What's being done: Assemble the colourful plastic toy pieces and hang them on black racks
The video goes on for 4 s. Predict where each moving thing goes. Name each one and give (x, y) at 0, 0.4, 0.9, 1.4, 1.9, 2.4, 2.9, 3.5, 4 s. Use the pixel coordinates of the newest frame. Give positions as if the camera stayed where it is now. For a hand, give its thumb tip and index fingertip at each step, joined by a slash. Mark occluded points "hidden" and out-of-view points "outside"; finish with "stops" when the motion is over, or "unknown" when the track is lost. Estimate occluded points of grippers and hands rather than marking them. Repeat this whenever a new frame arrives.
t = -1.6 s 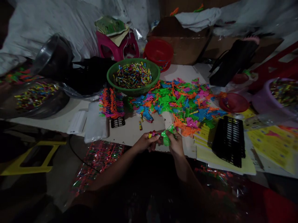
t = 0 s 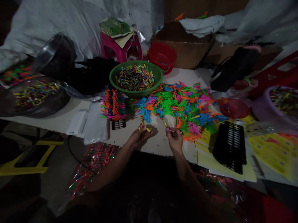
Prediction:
handful of small colourful tubes: (145, 129) (148, 132) (151, 144) (138, 133) (142, 142) (149, 144) (151, 144) (144, 133) (137, 132)
blue plastic toy piece: hidden hidden hidden (161, 127) (154, 154) (166, 144) (166, 144) hidden hidden
left hand: (147, 126)/(148, 129) (149, 132)/(151, 132) (154, 149)/(156, 148) (147, 134)/(144, 136) (149, 141)/(149, 140) (159, 148)/(158, 143) (161, 149)/(158, 144) (153, 134)/(151, 133) (143, 131)/(143, 130)
right hand: (165, 131)/(166, 130) (156, 138)/(154, 136) (156, 139)/(156, 137) (161, 127)/(161, 132) (156, 156)/(154, 149) (166, 142)/(165, 142) (164, 142)/(164, 143) (180, 118)/(185, 117) (154, 127)/(155, 131)

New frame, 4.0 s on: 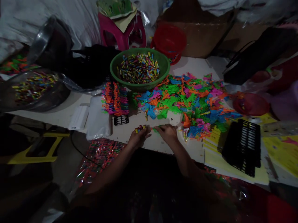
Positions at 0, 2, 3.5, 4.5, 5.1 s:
handful of small colourful tubes: (140, 129) (156, 141) (152, 133) (144, 122) (156, 129)
green plastic toy piece: (157, 129) (171, 133) hidden hidden hidden
blue plastic toy piece: hidden hidden hidden (153, 119) (175, 130)
left hand: (147, 128)/(147, 127) (166, 144)/(167, 143) (159, 135)/(159, 130) (151, 124)/(148, 123) (166, 134)/(163, 128)
right hand: (159, 124)/(160, 128) (168, 134)/(167, 142) (165, 127)/(164, 131) (168, 128)/(167, 123) (174, 128)/(172, 127)

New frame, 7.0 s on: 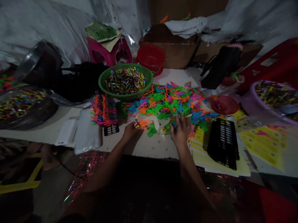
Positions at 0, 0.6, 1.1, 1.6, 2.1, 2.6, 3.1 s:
handful of small colourful tubes: (136, 125) (148, 133) hidden hidden hidden hidden hidden
orange plastic toy piece: (144, 124) (161, 128) (161, 130) hidden hidden hidden hidden
green plastic toy piece: (152, 129) (152, 129) (152, 129) (152, 129) (151, 133) (154, 133) (163, 130)
left hand: (144, 127)/(140, 127) (153, 133)/(154, 133) (154, 134)/(154, 137) (132, 123)/(129, 124) (142, 133)/(143, 131) (151, 130)/(150, 131) (149, 129)/(152, 128)
right hand: (168, 125)/(172, 117) (159, 130)/(156, 130) (159, 131)/(156, 132) (168, 133)/(166, 129) (149, 135)/(146, 131) (156, 136)/(151, 135) (163, 131)/(161, 141)

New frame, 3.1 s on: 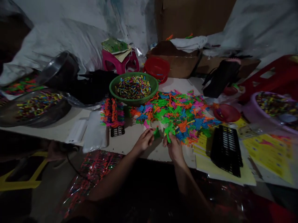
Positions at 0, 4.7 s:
right hand: (168, 134)/(167, 143) outside

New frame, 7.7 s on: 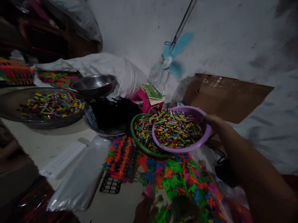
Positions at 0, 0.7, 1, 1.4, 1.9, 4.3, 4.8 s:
purple plastic basin: hidden hidden hidden (169, 116) (170, 110) outside outside
left hand: (153, 211)/(156, 205) (152, 211)/(155, 202) (153, 212)/(156, 203) (154, 220)/(157, 209) outside/(157, 208) (135, 217)/(146, 202) unknown

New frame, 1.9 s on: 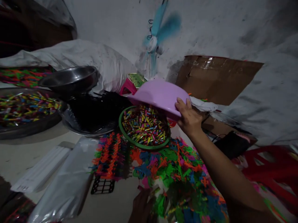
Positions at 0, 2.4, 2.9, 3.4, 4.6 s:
purple plastic basin: (161, 99) (282, 218) stops
left hand: (153, 212)/(154, 198) (132, 210)/(142, 194) unknown
right hand: (181, 117)/(172, 103) (189, 141)/(187, 136) unknown

